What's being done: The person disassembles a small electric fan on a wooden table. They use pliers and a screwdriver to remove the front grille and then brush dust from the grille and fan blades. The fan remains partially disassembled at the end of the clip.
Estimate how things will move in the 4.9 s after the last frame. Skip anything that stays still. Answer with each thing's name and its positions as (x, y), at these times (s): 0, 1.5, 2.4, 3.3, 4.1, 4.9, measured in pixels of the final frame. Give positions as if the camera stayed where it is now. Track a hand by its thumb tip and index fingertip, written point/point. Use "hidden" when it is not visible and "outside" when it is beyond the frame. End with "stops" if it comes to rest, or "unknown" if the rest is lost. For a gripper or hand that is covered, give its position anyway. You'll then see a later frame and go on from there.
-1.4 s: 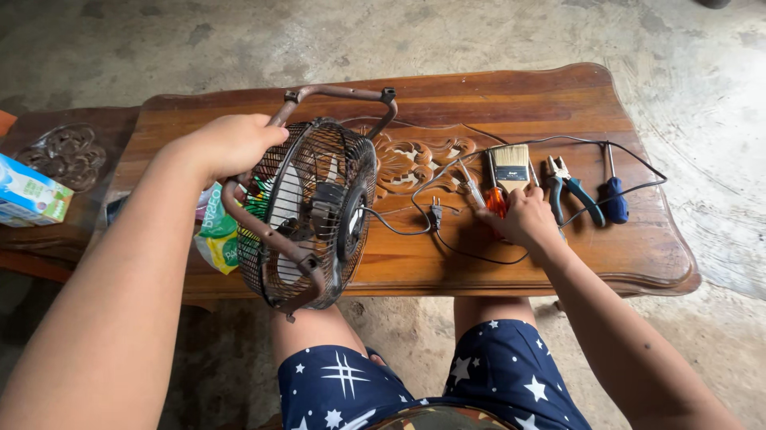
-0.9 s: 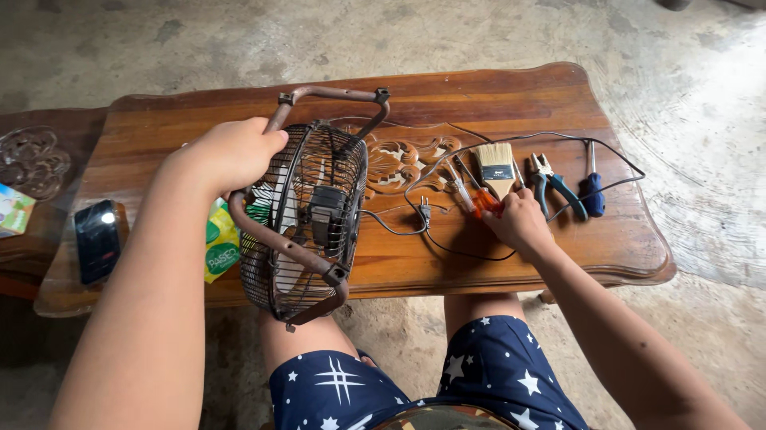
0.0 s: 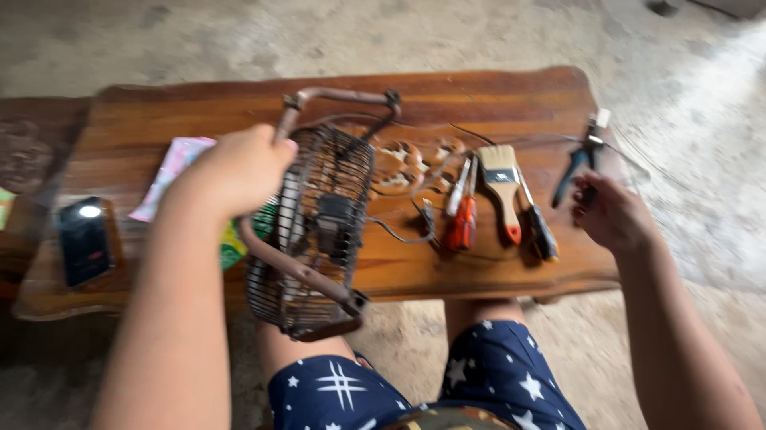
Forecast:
small electric fan with brown stand: (321, 221) (324, 245) (330, 249) (329, 250) (337, 243) (359, 228)
round black wire front grille: (261, 233) (264, 268) (271, 273) (274, 259) (278, 257) (315, 228)
teal-handled pliers: (584, 153) (412, 166) (415, 186) (436, 201) (557, 183) (559, 195)
left hand: (291, 144)/(276, 152) (312, 165)/(302, 175) (315, 170)/(309, 183) (318, 171)/(309, 170) (358, 174)/(320, 172) (393, 261)/(378, 189)
right hand: (595, 176)/(584, 180) (436, 209)/(453, 153) (426, 218)/(408, 179) (438, 244)/(428, 184) (537, 193)/(570, 169) (437, 193)/(399, 196)

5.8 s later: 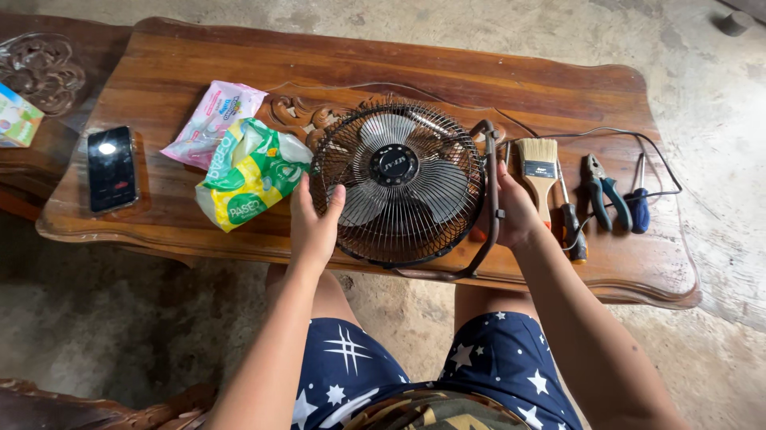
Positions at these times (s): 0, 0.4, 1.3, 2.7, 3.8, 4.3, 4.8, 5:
small electric fan with brown stand: (405, 189) (400, 187) (404, 192) (398, 190) (399, 194) (393, 189) (375, 157) (372, 144)
round black wire front grille: (395, 170) (393, 169) (396, 172) (394, 172) (393, 176) (385, 174) (388, 145) (393, 143)
left hand: (342, 191)/(305, 173) (333, 178)/(304, 171) (318, 175)/(316, 171) (335, 196)/(301, 189) (445, 256)/(459, 207) (328, 190)/(331, 190) (329, 141)/(309, 112) (343, 132)/(305, 70)
right hand: (503, 169)/(475, 181) (442, 140)/(464, 114) (420, 136)/(448, 101) (483, 172)/(511, 151) (490, 214)/(482, 204) (471, 178)/(472, 167) (471, 181)/(464, 188) (448, 190)/(438, 195)

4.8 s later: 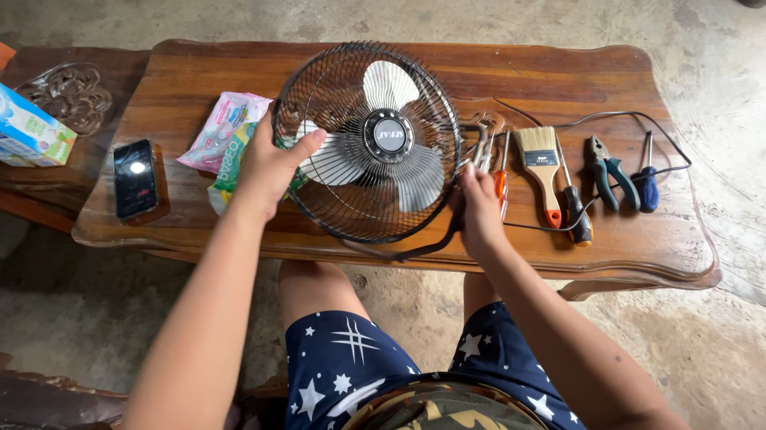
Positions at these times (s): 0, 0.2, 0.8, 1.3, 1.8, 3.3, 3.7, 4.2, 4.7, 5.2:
small electric fan with brown stand: (371, 149) (367, 137) (396, 132) (402, 127) (419, 122) (373, 139) stops
round black wire front grille: (383, 137) (388, 135) (402, 163) (403, 164) (418, 159) (378, 164) stops
teal-handled pliers: (606, 171) (606, 171) (606, 171) (606, 171) (605, 163) (479, 28) (463, 40) (481, 37) (501, 34) (581, 46)
left hand: (321, 135)/(305, 109) (334, 125)/(296, 70) (364, 158)/(367, 58) (348, 167)/(358, 62) (397, 76)/(380, 46) (431, 118)/(409, 58) (433, 122)/(408, 60) stops
right hand: (470, 169)/(464, 176) (447, 180)/(439, 186) (427, 205)/(409, 225) (508, 214)/(497, 214) (585, 176)/(617, 172) outside (493, 24)/(458, 33) (460, 17)/(439, 31) (542, 8)/(508, 16) (617, 62)/(586, 31)

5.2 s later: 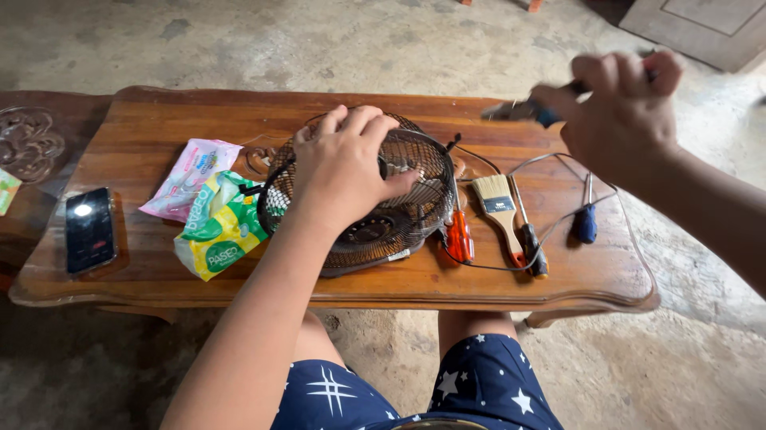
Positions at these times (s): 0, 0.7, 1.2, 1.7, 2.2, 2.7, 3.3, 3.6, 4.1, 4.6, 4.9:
small electric fan with brown stand: (359, 193) (371, 198) (381, 195) (371, 178) (351, 179) (378, 205) (386, 203) (379, 205) (375, 205) (377, 208) (377, 213)
round black wire front grille: (365, 220) (375, 224) (380, 228) (376, 207) (362, 169) (366, 188) (379, 186) (371, 187) (369, 185) (372, 187) (371, 194)
teal-handled pliers: (541, 110) (553, 197) (559, 208) stops
left hand: (415, 180)/(389, 125) (421, 179)/(397, 124) (418, 176)/(402, 111) (255, 209)/(286, 180) (251, 213)/(265, 202) (318, 265)/(344, 263) (356, 262)/(389, 277) (346, 283)/(362, 299) (317, 197)/(290, 195) (326, 200)/(289, 200) (325, 214)/(288, 215)
right hand: (571, 124)/(545, 98) (542, 208)/(567, 204) (459, 227)/(480, 156) (432, 206)/(447, 151) (416, 138)/(433, 106) (362, 136)/(383, 117) (367, 143)/(372, 131) (379, 126)/(384, 113) (404, 179)/(431, 140) (418, 165)/(444, 164) (412, 172)/(433, 160)

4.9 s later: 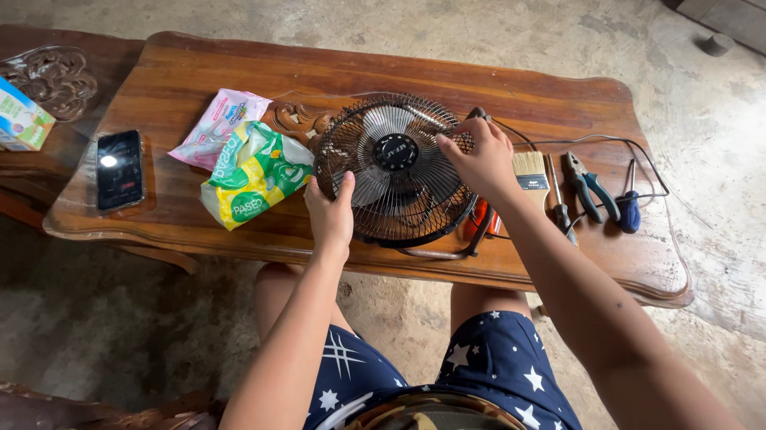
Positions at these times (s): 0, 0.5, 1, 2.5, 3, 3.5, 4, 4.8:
small electric fan with brown stand: (401, 177) (406, 181) (400, 176) (408, 179) (407, 159) (417, 118) (414, 111) (405, 112)
round black wire front grille: (396, 158) (399, 166) (392, 157) (255, 79) (334, 117) (340, 145) (354, 156) (358, 252)
left hand: (350, 174)/(312, 175) (352, 185)/(313, 181) (339, 184)/(309, 177) (230, 161)/(220, 142) (309, 211)/(294, 190) (339, 243)/(344, 225) (345, 253)/(356, 242) (347, 346)/(367, 326)
right hand: (440, 137)/(462, 128) (455, 238)/(447, 233) (445, 225)/(456, 225) (491, 201)/(533, 182) (485, 156)/(492, 143) (484, 120)/(492, 111) (471, 142)/(493, 126) (508, 212)/(509, 206)

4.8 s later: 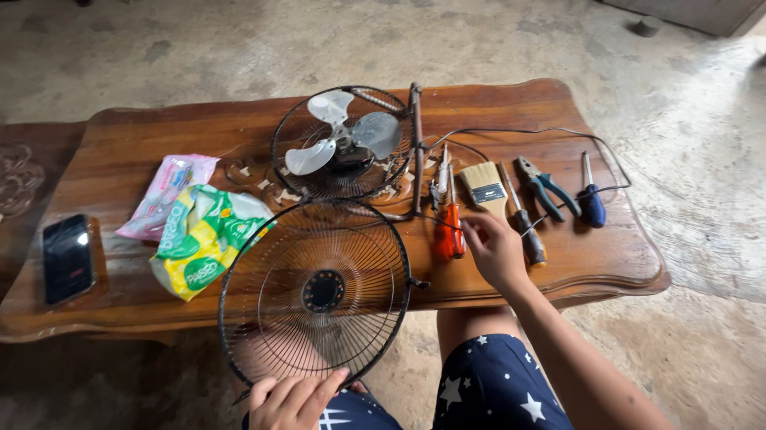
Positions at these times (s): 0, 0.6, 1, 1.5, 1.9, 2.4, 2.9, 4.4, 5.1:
small electric fan with brown stand: (343, 143) (329, 137) (311, 134) (314, 136) (314, 136) (314, 136) (314, 134) stops
round black wire front grille: (318, 290) (296, 300) (297, 316) (369, 313) (424, 282) (407, 263) (409, 260) (413, 230) (411, 229)
wooden paintbrush with red tip: (488, 197) (488, 197) (488, 197) (488, 197) (502, 184) (507, 199) stops
bunch of red-handled screwdrivers: (448, 219) (448, 219) (448, 219) (451, 222) (478, 226) (484, 221) stops
left hand: (320, 391)/(337, 365) (306, 397)/(318, 373) (314, 415)/(319, 395) (367, 412)/(379, 395) (404, 365)/(429, 357) (382, 334)/(404, 328) (351, 191)/(323, 177) (351, 253)/(331, 231) (346, 254)/(324, 234)
right hand: (463, 222)/(464, 216) (370, 160)/(374, 180) (321, 179)/(326, 196) (435, 211)/(435, 195) (473, 192)/(473, 184) (454, 247)/(452, 210) (425, 357)/(391, 313) (560, 209)/(570, 179) (534, 127)/(528, 122)

